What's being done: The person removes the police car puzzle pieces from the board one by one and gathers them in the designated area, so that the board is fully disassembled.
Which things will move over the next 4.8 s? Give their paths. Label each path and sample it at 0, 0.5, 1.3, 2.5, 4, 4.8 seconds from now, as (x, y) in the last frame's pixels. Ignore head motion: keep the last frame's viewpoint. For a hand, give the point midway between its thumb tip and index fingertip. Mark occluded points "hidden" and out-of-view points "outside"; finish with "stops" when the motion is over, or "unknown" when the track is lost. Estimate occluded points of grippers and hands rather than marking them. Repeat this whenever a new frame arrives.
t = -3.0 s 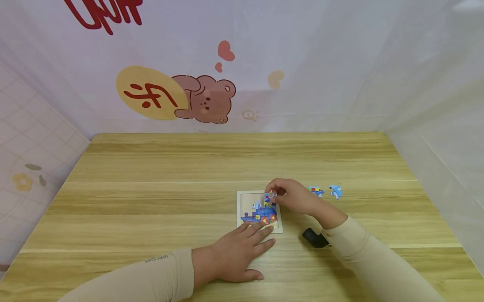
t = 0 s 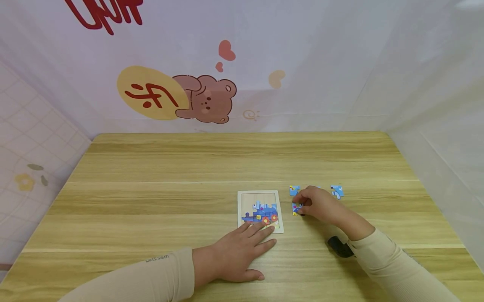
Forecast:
blue puzzle piece with eye and yellow badge: (258, 211) (258, 211) (258, 211) (258, 208) (284, 196) (311, 199)
right hand: (297, 209) (284, 202) (261, 205) (258, 208) (285, 192) (312, 194)

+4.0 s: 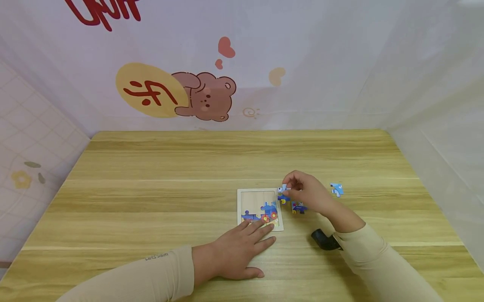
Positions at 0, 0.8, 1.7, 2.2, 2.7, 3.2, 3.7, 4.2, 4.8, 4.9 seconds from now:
blue puzzle piece with eye and yellow badge: (284, 195) (311, 197) (319, 207) stops
right hand: (285, 190) (312, 192) (319, 204) (319, 206) (320, 206) (319, 206) (304, 197) (283, 198) (271, 204) (270, 205)

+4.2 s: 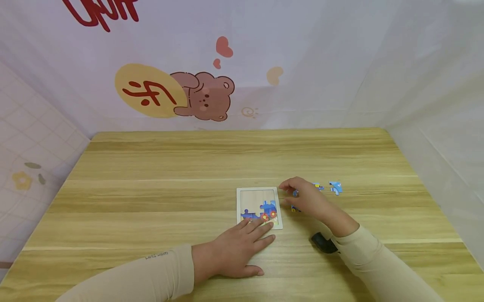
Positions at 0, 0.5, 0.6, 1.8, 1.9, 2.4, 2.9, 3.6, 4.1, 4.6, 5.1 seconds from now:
blue puzzle piece with car rear window: (268, 206) (268, 206) (268, 206) (268, 205) (268, 205) (267, 206) (268, 206) (276, 198) (290, 193) (309, 191) (324, 194)
right hand: (282, 196) (271, 203) (270, 204) (268, 208) (268, 208) (268, 206) (269, 205) (278, 196) (292, 192) (311, 190) (326, 194)

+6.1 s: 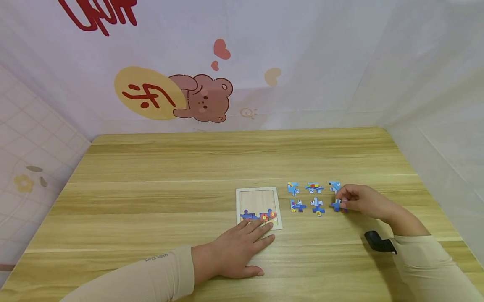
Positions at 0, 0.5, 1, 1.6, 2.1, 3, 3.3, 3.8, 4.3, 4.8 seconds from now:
right hand: (341, 205) (341, 206) (340, 206) (339, 206) (340, 204) (307, 198) (293, 198) (273, 202) (259, 207) (252, 212)

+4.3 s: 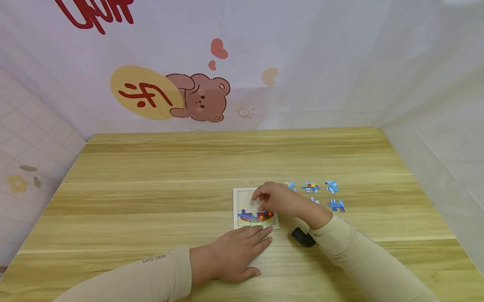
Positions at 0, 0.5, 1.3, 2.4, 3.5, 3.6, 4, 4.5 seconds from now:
blue and yellow corner puzzle piece: (244, 218) (244, 218) (244, 218) (243, 218) (247, 211) (250, 208) (265, 203) (282, 206)
right hand: (257, 207) (249, 211) (245, 218) (245, 216) (250, 206) (253, 204) (268, 198) (284, 201)

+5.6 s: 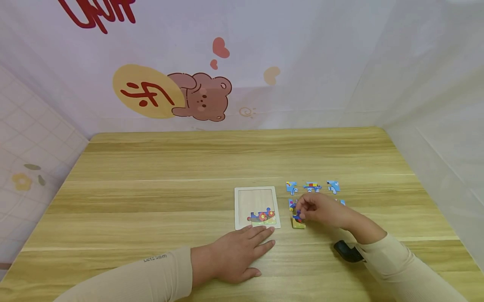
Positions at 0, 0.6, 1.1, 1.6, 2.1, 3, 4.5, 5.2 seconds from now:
right hand: (299, 216) (301, 219) (300, 221) (300, 222) (299, 223) (298, 224) (258, 216) (257, 219)

